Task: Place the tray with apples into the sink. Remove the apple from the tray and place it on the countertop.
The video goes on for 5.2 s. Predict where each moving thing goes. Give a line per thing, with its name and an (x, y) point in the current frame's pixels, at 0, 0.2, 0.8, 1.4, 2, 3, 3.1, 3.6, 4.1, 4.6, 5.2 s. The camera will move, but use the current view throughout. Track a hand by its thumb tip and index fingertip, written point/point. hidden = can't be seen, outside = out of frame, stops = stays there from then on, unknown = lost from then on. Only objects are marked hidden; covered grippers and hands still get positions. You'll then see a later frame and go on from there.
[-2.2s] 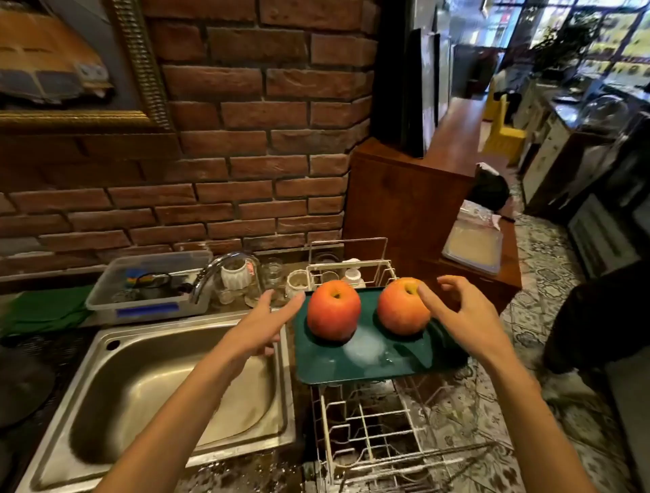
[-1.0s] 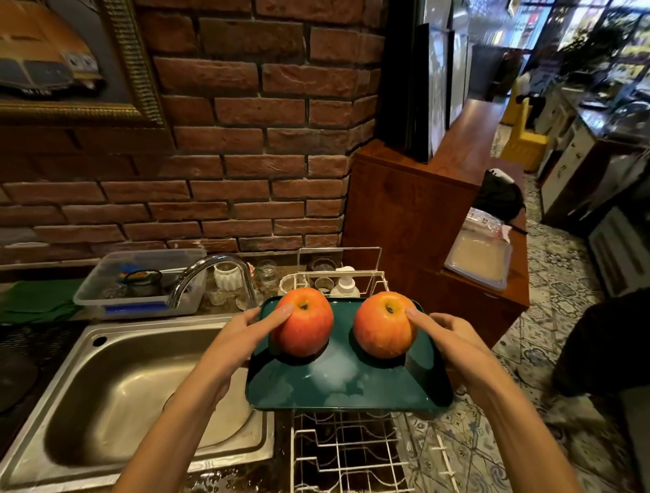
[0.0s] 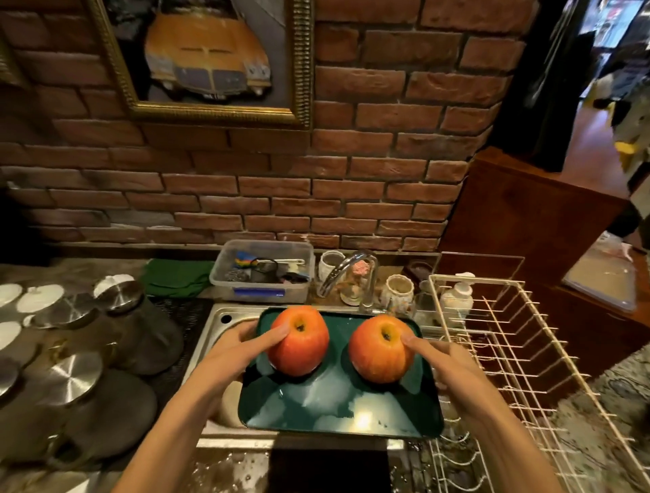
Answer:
dark green tray: (340, 374) (318, 373) (300, 366) (294, 378) (292, 385) (295, 391) stops
red apple: (298, 341) (281, 344) (272, 346) (271, 369) (272, 375) (276, 380) (276, 383) (276, 372) (269, 353) (250, 366) (181, 447)
yellow-red apple: (382, 349) (360, 353) (333, 361) (319, 374) (317, 386) (314, 387) (314, 389) (314, 380) (318, 364) (320, 370) (262, 414)
left hand: (287, 325)/(284, 323) (268, 330)/(259, 323) (264, 334)/(252, 340) (262, 367)/(252, 360) (266, 368)/(261, 367) (284, 388)/(280, 355) (281, 389)/(281, 364) (283, 379)/(278, 350) (276, 363)/(265, 331) (259, 380)/(242, 339) (192, 470)/(163, 420)
right hand: (406, 341)/(410, 337) (368, 342)/(387, 341) (339, 341)/(360, 345) (321, 355)/(339, 359) (318, 365)/(335, 366) (298, 388)/(311, 357) (299, 391)/(311, 359) (299, 382)/(310, 353) (296, 367)/(314, 338) (295, 382)/(316, 344) (226, 451)/(248, 392)

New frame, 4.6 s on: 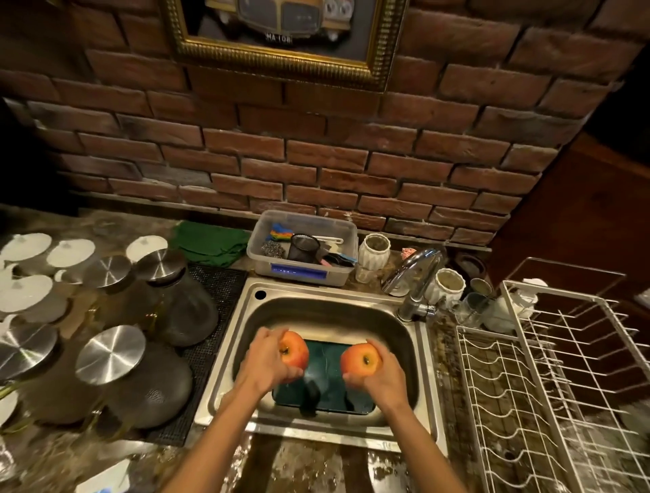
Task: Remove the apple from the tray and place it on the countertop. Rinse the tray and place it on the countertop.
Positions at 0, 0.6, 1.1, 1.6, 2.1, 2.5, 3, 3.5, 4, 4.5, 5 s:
red apple: (290, 352) (222, 429) outside outside outside outside outside hidden hidden hidden hidden
yellow-red apple: (361, 363) (304, 403) (255, 445) (234, 461) (231, 463) (232, 467) (232, 467) (232, 467) hidden hidden hidden
chrome faucet handle: (428, 312) (428, 312) (428, 312) (428, 312) (428, 312) (428, 312) (428, 312) (428, 312) (428, 312) (438, 319) (438, 324)
left hand: (306, 373)/(287, 324) (240, 465)/(207, 406) outside outside outside outside (205, 360)/(198, 316) (300, 341)/(286, 305) (298, 344)/(290, 320) (301, 353)/(293, 333) (301, 357)/(293, 340)
right hand: (344, 379)/(366, 339) (279, 452)/(299, 387) outside/(236, 435) outside/(208, 452) outside/(202, 457) (206, 455)/(222, 403) (301, 360)/(317, 316) (389, 337)/(417, 311) (393, 325)/(419, 314) (435, 304)/(430, 313) (435, 308)/(427, 314)

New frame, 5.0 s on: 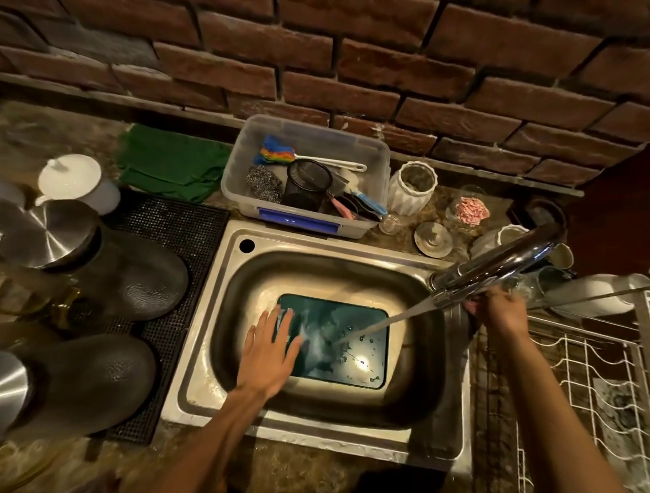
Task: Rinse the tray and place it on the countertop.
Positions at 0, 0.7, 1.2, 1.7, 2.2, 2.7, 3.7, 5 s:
dark green tray: (331, 342) (328, 341) (323, 347) (337, 341) (330, 356) (330, 329) (320, 333) (333, 381)
chrome faucet handle: (484, 300) (478, 287) stops
left hand: (298, 337)/(290, 309) (270, 332)/(277, 338) (267, 327)/(271, 333) (269, 338)/(269, 345) (258, 349)/(260, 353) (267, 314)/(271, 317) (262, 311)/(265, 306) (261, 357)/(261, 366)
right hand: (490, 286)/(476, 294) (389, 346)/(384, 348) (384, 368)/(376, 366) (410, 345)/(406, 330) (403, 363)/(390, 357) (401, 353)/(388, 340) (386, 360)/(373, 356) (409, 391)/(404, 405)

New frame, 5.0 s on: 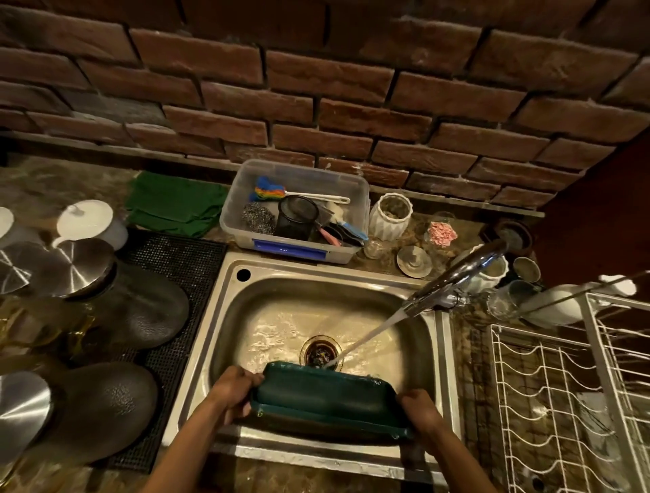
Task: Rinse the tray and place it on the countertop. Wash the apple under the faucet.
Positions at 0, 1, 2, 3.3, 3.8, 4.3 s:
dark green tray: (327, 399) (348, 420) outside (352, 491) stops
yellow-red apple: hidden hidden outside outside (286, 464) (372, 361)
left hand: (258, 379)/(258, 388) (263, 404)/(262, 425) outside outside/(182, 488) (280, 454)/(276, 430) (370, 349)/(370, 333)
right hand: (400, 407)/(396, 420) (443, 443)/(430, 457) outside outside (291, 451)/(293, 419) (380, 345)/(374, 331)

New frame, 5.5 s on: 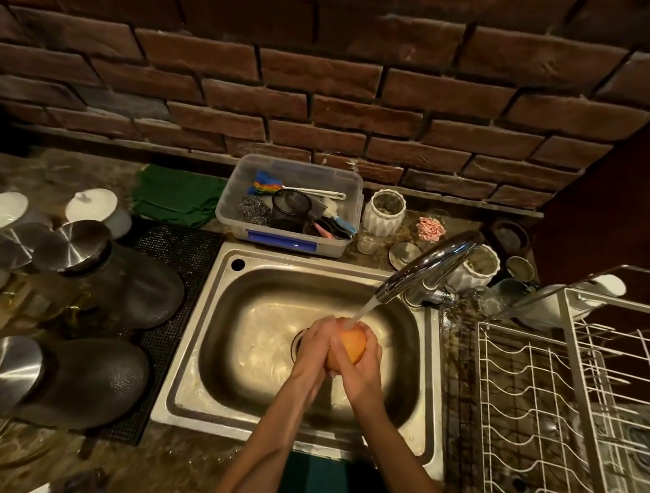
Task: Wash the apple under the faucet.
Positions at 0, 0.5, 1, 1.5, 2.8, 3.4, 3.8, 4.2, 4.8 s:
yellow-red apple: (345, 344) (335, 359) (338, 356) stops
left hand: (337, 319)/(346, 323) (341, 328)/(344, 317) (325, 326)/(338, 339) (335, 321)/(340, 313) (343, 333)/(337, 313) (332, 321)/(338, 329) (335, 325)/(337, 319) stops
right hand: (333, 338)/(356, 321) (335, 324)/(323, 342) (331, 351)/(347, 328) (351, 324)/(335, 333) (347, 326)/(332, 339) (339, 349)/(349, 328) (354, 326)/(338, 327) (352, 330)/(334, 336) (358, 331)/(356, 323)

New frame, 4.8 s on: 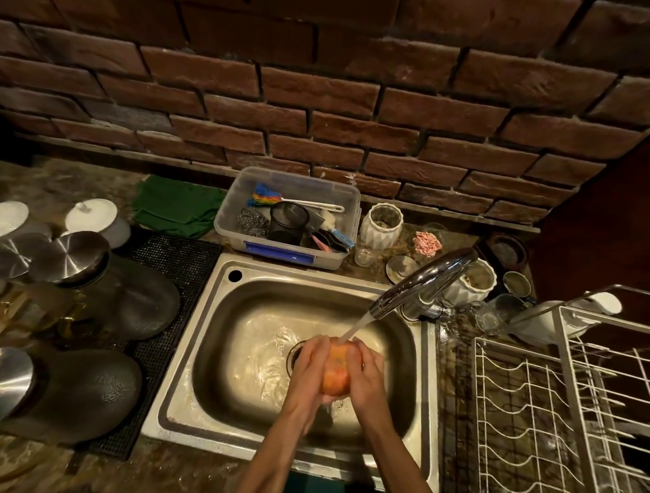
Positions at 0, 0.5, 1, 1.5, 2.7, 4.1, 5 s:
yellow-red apple: (336, 368) (335, 371) (337, 365) (333, 366) (331, 364) (331, 397) outside
left hand: (332, 338)/(335, 337) (331, 341)/(337, 338) (327, 331)/(339, 343) (334, 344)/(327, 325) (311, 335)/(315, 341) (322, 376)/(329, 364) outside
right hand: (353, 346)/(352, 337) (343, 347)/(327, 352) (346, 352)/(345, 334) (338, 343)/(320, 354) (342, 354)/(345, 360) (337, 390)/(342, 381) outside

